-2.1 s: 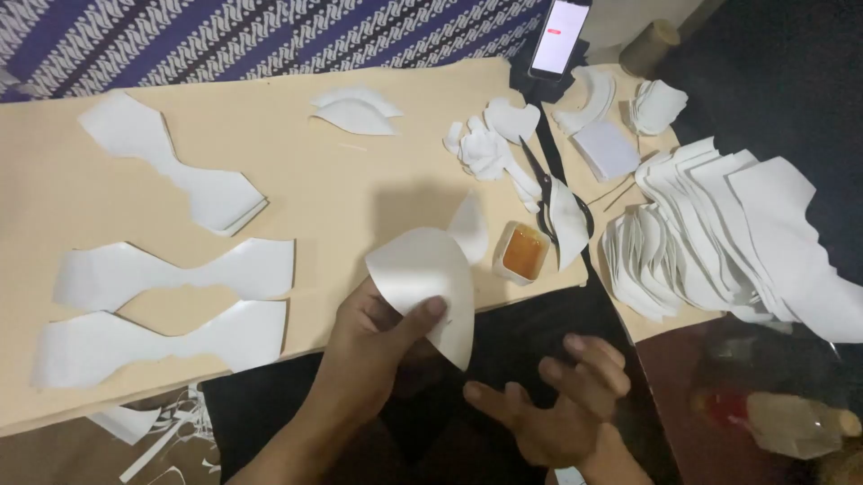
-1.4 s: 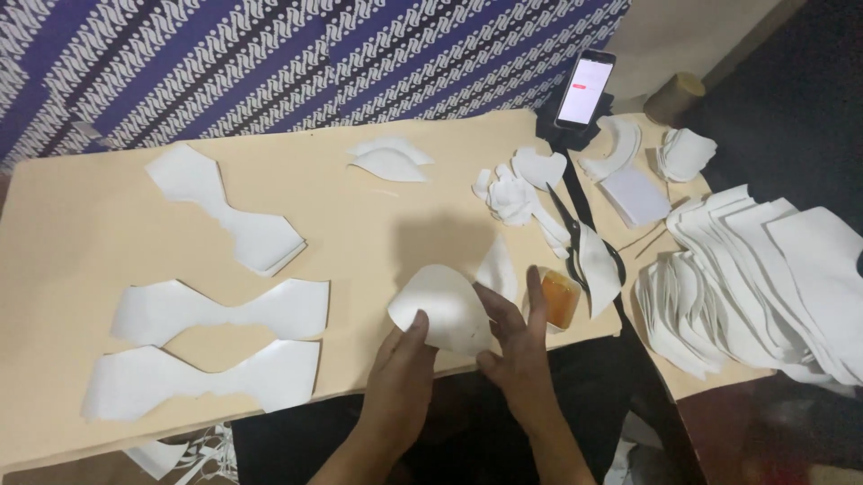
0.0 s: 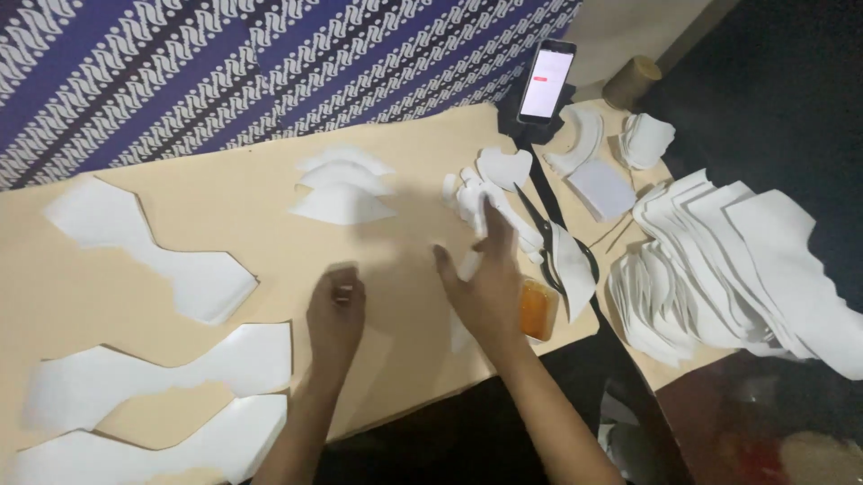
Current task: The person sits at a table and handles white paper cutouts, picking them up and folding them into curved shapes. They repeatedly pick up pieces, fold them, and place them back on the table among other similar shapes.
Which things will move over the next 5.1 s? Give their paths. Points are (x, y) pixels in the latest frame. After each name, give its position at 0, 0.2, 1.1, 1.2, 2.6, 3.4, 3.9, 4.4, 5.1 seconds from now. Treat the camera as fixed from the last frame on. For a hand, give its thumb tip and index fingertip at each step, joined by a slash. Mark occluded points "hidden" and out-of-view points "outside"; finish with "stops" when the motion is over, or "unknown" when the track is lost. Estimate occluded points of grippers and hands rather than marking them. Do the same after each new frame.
white leaf-shaped cutout: (468, 276) (468, 276) (468, 276) (468, 276) (474, 431) outside outside outside outside
left hand: (356, 283)/(350, 270) (440, 298)/(425, 286) (481, 285)/(460, 262) (482, 285)/(461, 262) (476, 383)/(482, 379) outside outside (494, 467)/(500, 473) outside/(512, 484)
right hand: (436, 249)/(488, 196) (528, 319)/(564, 292) (519, 342)/(560, 302) (514, 340)/(549, 300) (573, 386)/(576, 369) outside/(531, 478) outside/(540, 473) outside outside/(528, 469)

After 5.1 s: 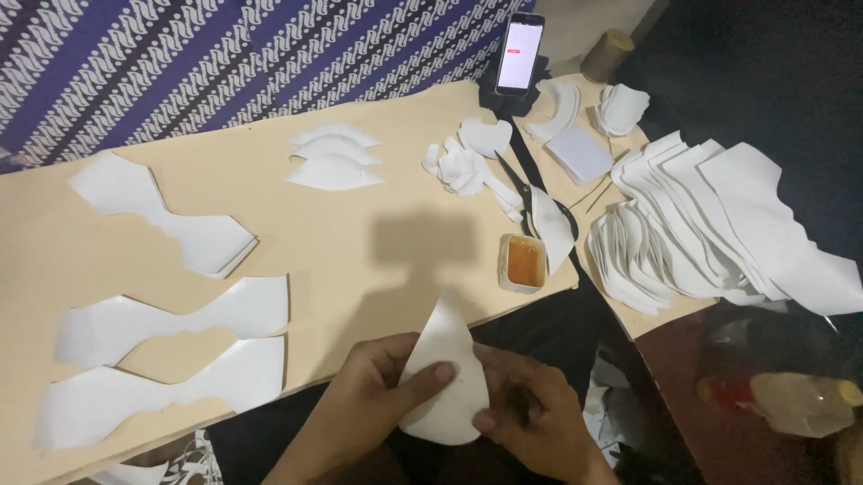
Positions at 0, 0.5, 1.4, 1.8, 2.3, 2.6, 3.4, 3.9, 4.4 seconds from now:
white leaf-shaped cutout: (444, 377) (444, 398) (439, 374) (444, 383) (405, 336) (392, 331) (435, 362) (434, 375) (438, 353)
left hand: (453, 368)/(463, 361) (454, 381)/(472, 375) (431, 332)/(443, 315) (444, 341)/(454, 329) (383, 309)/(381, 290) (391, 335)/(386, 301) (444, 363)/(450, 341) (449, 379)/(448, 346) (446, 351)/(445, 323)
right hand: (477, 414)/(480, 354) (518, 368)/(490, 347) (506, 382)/(470, 356) (523, 377)/(476, 359) (591, 302)/(595, 263) (514, 285)/(522, 260) (555, 390)/(500, 350) (522, 381)/(503, 338) (501, 392)/(463, 346)

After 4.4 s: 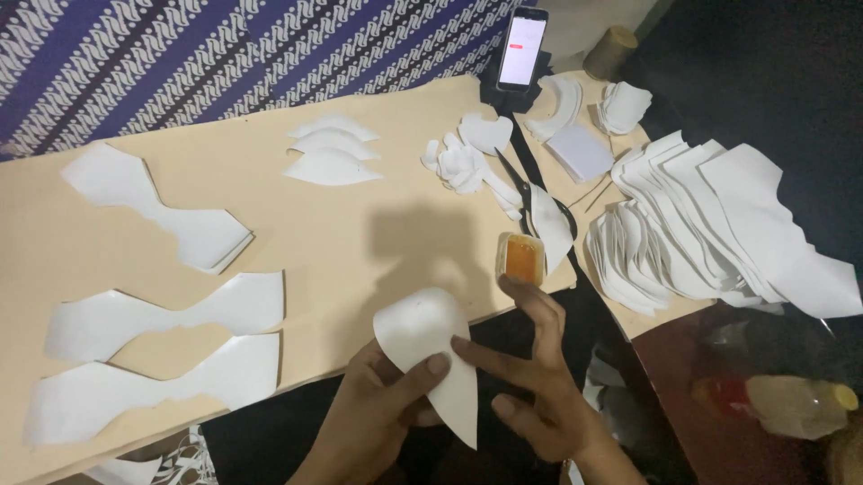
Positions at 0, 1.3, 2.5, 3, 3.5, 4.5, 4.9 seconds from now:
white leaf-shaped cutout: (434, 353) (421, 335) (444, 364) (398, 276) (336, 229) (327, 189) (327, 189)
left hand: (443, 351)/(442, 323) (434, 361)/(433, 331) (451, 418)/(463, 346) (377, 290)/(409, 285) (315, 241)/(311, 247) (484, 286)/(474, 242) (516, 295)/(523, 238)
right hand: (498, 394)/(460, 346) (513, 414)/(478, 404) (507, 346)/(481, 336) (466, 310)/(510, 243) (362, 242)/(405, 176) (568, 289)/(570, 255) (528, 297)/(535, 246)

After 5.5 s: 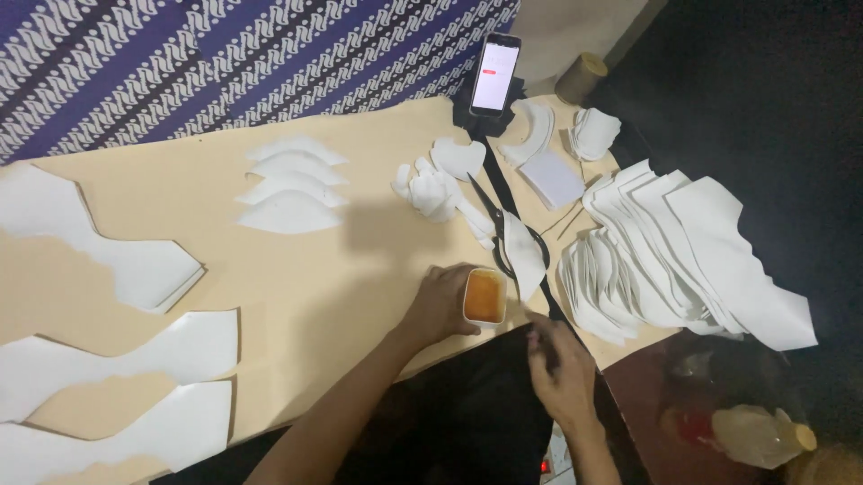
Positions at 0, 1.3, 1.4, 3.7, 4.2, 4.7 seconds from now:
white leaf-shaped cutout: (295, 147) (295, 147) (295, 147) (286, 95) (406, 426) (554, 388)
small tub of amber glue: (484, 296) (460, 303) (460, 306) (463, 299) stops
left hand: (484, 334)/(486, 277) (460, 343)/(458, 282) (461, 343)/(456, 281) (269, 104)/(270, 91) (376, 433)/(378, 440) (332, 432)/(319, 441)
right hand: (536, 343)/(528, 315) (487, 369)/(473, 334) (502, 358)/(493, 324) unknown

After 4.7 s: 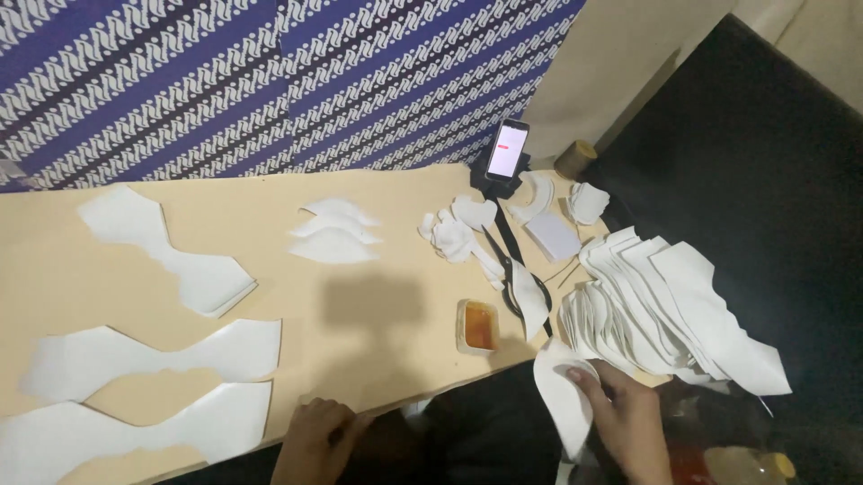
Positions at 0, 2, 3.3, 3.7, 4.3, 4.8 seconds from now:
white leaf-shaped cutout: (564, 391) (452, 364) (513, 360) (514, 379) (506, 390) (539, 399)
white bow-tie-shaped cutout: (169, 256) (169, 256) (162, 248) (171, 247) (156, 244) (148, 252)
left hand: (367, 420)/(354, 429) (285, 343)/(292, 332) (153, 239)/(143, 253) (171, 236)/(155, 252) (150, 231)/(139, 244) (129, 248)/(121, 243)
right hand: (586, 388)/(579, 387) (469, 370)/(458, 329) (488, 379)/(492, 356) (514, 398)/(512, 381) (540, 394)/(530, 395) (547, 392)/(561, 396)

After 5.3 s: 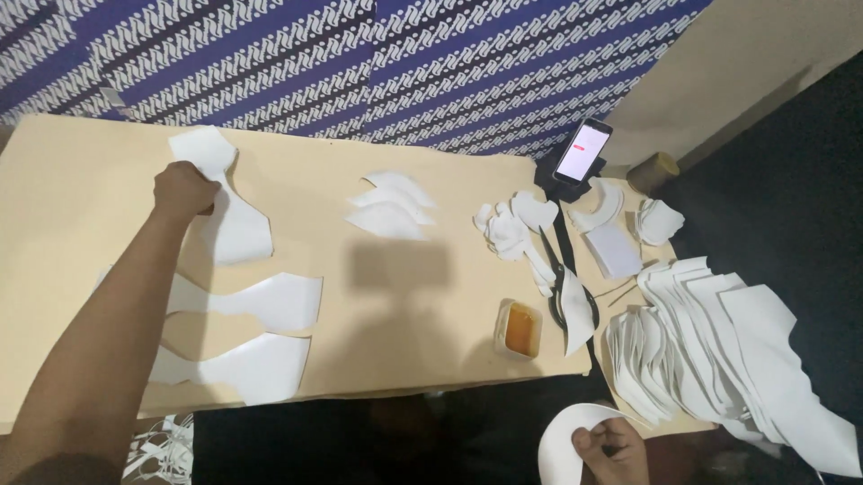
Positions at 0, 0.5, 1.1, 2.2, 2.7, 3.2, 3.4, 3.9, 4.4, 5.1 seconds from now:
white leaf-shaped cutout: (569, 434) (557, 430) (554, 424) (584, 418) (534, 423) (509, 449) (508, 443) (503, 457) (497, 459) (495, 457)
white bow-tie-shaped cutout: (221, 193) (185, 140) (251, 187) (306, 215) (455, 391) (458, 406) (457, 399) (462, 408) (455, 409) (452, 418)
white bow-tie-shaped cutout: hidden (237, 149) (289, 228) (326, 266) stops
left hand: (209, 190)/(203, 197) (197, 151)/(196, 143) (236, 161)/(226, 167) (281, 167)/(317, 166) (442, 376)/(456, 362) (445, 417)/(463, 390) (446, 427)/(469, 397) (445, 442)/(468, 405) (443, 441)/(470, 406) (450, 456)/(455, 408)
right hand: (575, 421)/(586, 422) (566, 423)/(581, 441) (562, 422)/(582, 441) (583, 405)/(578, 428) (527, 425)/(536, 389) (497, 448)/(527, 421) (492, 452)/(528, 426) (489, 462)/(522, 436) (486, 459)/(520, 440) (475, 457)/(503, 447)

